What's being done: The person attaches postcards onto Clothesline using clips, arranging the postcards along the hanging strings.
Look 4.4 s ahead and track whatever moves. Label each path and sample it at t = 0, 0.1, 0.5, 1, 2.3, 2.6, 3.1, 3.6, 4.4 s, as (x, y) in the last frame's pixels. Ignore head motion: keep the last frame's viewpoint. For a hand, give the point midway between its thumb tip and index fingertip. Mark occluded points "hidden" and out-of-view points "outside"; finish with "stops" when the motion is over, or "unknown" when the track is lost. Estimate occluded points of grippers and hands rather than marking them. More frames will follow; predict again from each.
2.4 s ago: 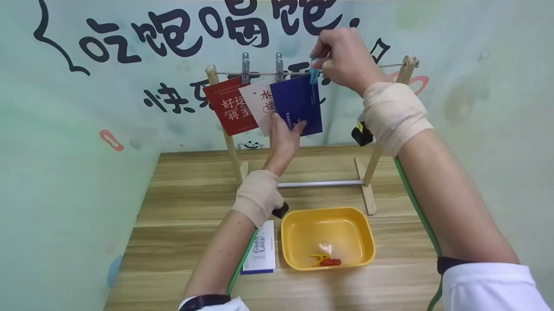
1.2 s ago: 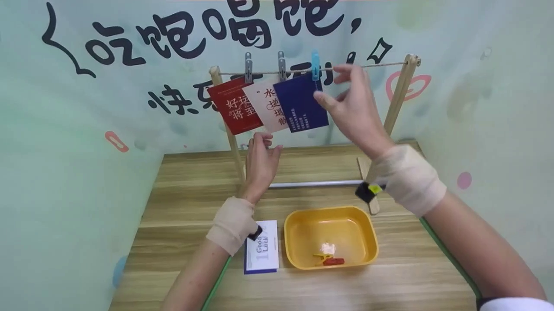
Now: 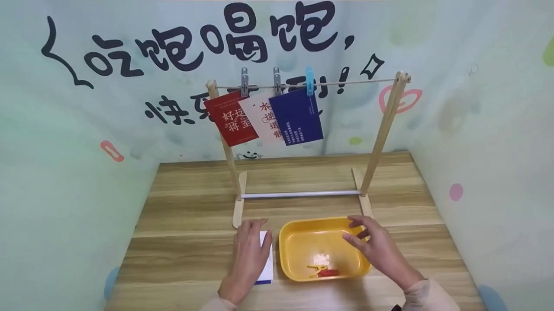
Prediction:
white Good Luck postcard: (266, 257) (266, 257) (266, 257) (257, 255) (259, 262) (260, 261) (261, 250) (270, 233) (298, 191)
yellow clip: (317, 269) (317, 269) (317, 269) (317, 269) (319, 273) (316, 259) (325, 249) (323, 235) (346, 182)
left hand: (268, 219) (267, 224) (253, 246) (247, 259) (253, 271) (253, 269) (253, 255) (261, 237) (290, 196)
right hand: (343, 221) (342, 227) (331, 245) (317, 256) (316, 262) (313, 250) (315, 247) (322, 228) (342, 175)

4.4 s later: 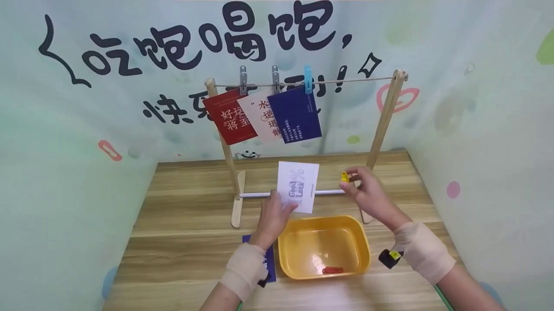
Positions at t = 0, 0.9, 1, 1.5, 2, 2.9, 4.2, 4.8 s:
white Good Luck postcard: (297, 187) (313, 147) (316, 143) (320, 124) (323, 115) stops
yellow clip: (345, 179) (358, 141) (358, 133) (358, 98) (349, 73) (342, 78) (335, 81) (336, 77)
left hand: (289, 194) (305, 157) (306, 154) (313, 136) (319, 129) (317, 129) (310, 131) (288, 138)
right hand: (341, 172) (356, 134) (356, 126) (356, 90) (348, 61) (342, 63) (335, 63) (345, 67)

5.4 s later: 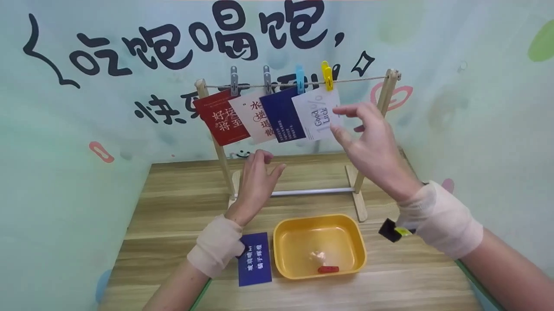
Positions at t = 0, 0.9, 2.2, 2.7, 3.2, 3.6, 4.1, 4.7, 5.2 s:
red clip: (328, 270) (328, 270) (328, 270) (328, 270) (324, 270) (322, 270) (318, 270) (319, 264) (319, 260)
left hand: (277, 155) (268, 189) (249, 242) (246, 251) (248, 257) (250, 257) (248, 256) (244, 256) (243, 243)
right hand: (331, 114) (323, 193) (322, 249) (319, 254) (311, 258) (314, 263) (316, 264) (319, 267) (317, 258)

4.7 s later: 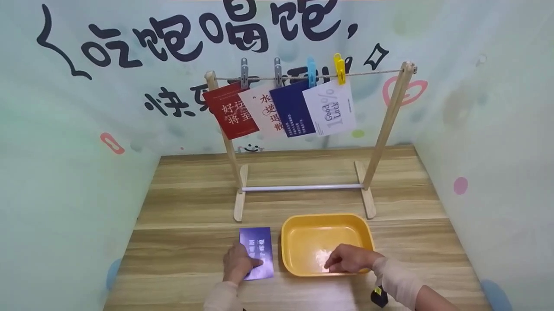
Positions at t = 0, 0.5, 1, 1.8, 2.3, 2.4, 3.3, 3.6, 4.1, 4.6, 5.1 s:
blue postcard with large white characters: (256, 253) (261, 246) (272, 219) (312, 183) (328, 161) (333, 156) (354, 116) (361, 109) stops
red clip: (327, 260) (327, 256) (339, 240) (355, 181) (366, 152) (367, 146) (380, 93) (388, 73) (388, 60) (380, 66) (379, 69)
left hand: (251, 249) (250, 236) (261, 215) (299, 178) (315, 158) (319, 155) (339, 117) (347, 109) stops
right hand: (326, 263) (325, 254) (331, 232) (353, 173) (364, 143) (366, 137) (378, 81) (387, 58) (388, 41) (378, 49) (376, 51)

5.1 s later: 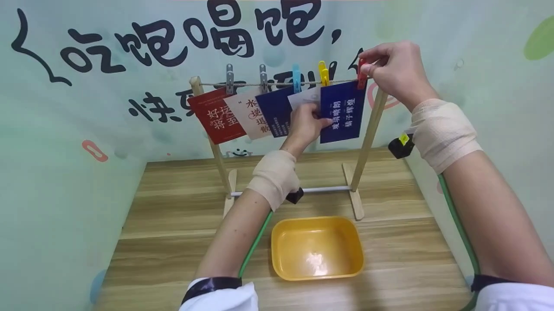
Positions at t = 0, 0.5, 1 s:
left hand: (329, 111) (324, 115) (300, 117)

